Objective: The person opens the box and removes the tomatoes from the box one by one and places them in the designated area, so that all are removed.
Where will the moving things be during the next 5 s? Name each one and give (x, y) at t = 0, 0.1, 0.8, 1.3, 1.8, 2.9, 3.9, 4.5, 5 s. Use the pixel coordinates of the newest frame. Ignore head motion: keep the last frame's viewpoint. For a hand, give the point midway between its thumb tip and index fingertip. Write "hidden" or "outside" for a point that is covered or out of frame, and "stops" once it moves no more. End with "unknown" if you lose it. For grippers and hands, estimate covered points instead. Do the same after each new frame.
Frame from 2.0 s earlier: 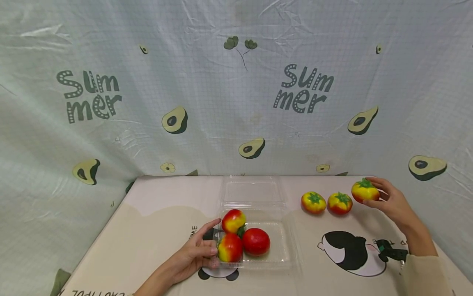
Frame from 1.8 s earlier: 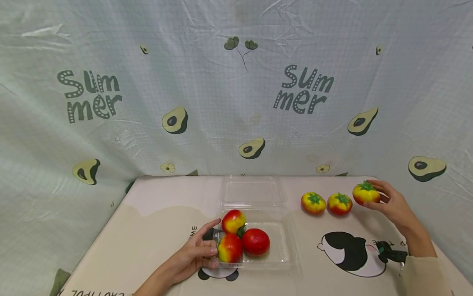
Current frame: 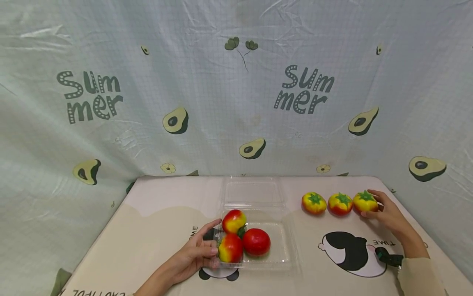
right hand: (363, 201) (363, 201) (363, 201) (364, 199) (364, 199) (363, 189) (342, 185) (332, 186) (324, 188)

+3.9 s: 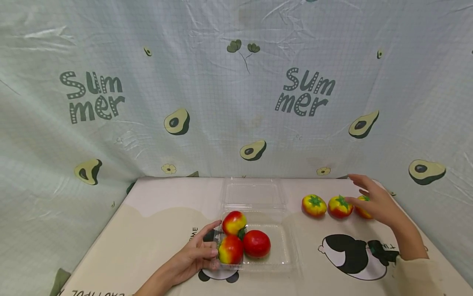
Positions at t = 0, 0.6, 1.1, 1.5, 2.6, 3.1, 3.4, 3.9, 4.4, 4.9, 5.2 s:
right hand: (342, 188) (332, 189) (325, 190) (320, 191) (301, 196) (289, 203) (279, 210) (266, 222) (254, 234) (249, 246) (249, 248)

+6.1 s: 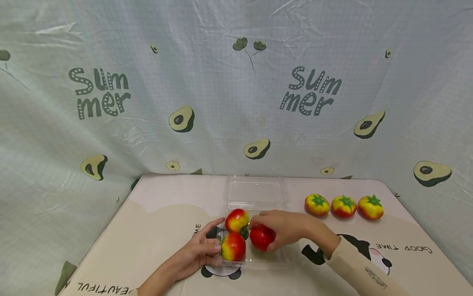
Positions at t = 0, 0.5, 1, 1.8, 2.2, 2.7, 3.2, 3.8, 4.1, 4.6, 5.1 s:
red and yellow tomato: (262, 237) (266, 228) (277, 224) (297, 220) (303, 221) (314, 216) (321, 213) (327, 213) (329, 213) (332, 214) (331, 217)
right hand: (256, 241) (258, 232) (271, 226) (292, 219) (300, 219) (310, 214) (319, 212) (326, 212) (329, 212) (329, 213) (328, 216)

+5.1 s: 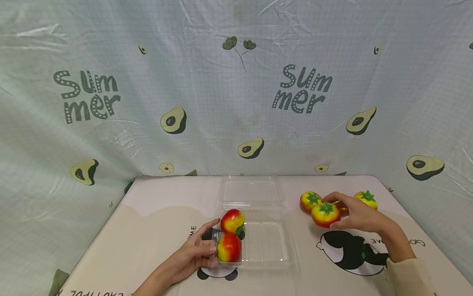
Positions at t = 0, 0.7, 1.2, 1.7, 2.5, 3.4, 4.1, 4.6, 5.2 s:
red and yellow tomato: (325, 215) (324, 219) (321, 221) (321, 222) stops
right hand: (322, 214) (320, 218) (318, 221) (318, 222) stops

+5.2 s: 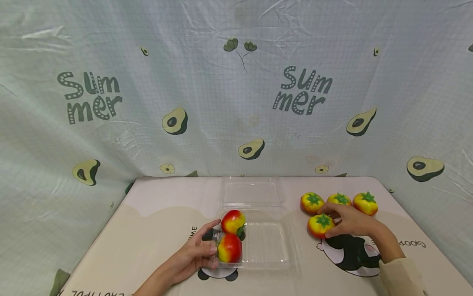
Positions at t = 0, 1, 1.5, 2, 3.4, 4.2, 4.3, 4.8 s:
right hand: (318, 226) (320, 224) (321, 219) (319, 214) (311, 212) (284, 213) (280, 213) (262, 214)

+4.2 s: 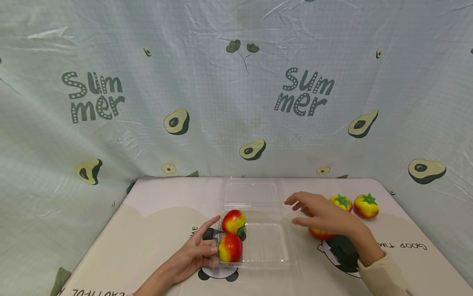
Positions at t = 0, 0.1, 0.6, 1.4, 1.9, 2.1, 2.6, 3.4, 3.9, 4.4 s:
right hand: (285, 214) (281, 214) (263, 215) (237, 218) (227, 220) stops

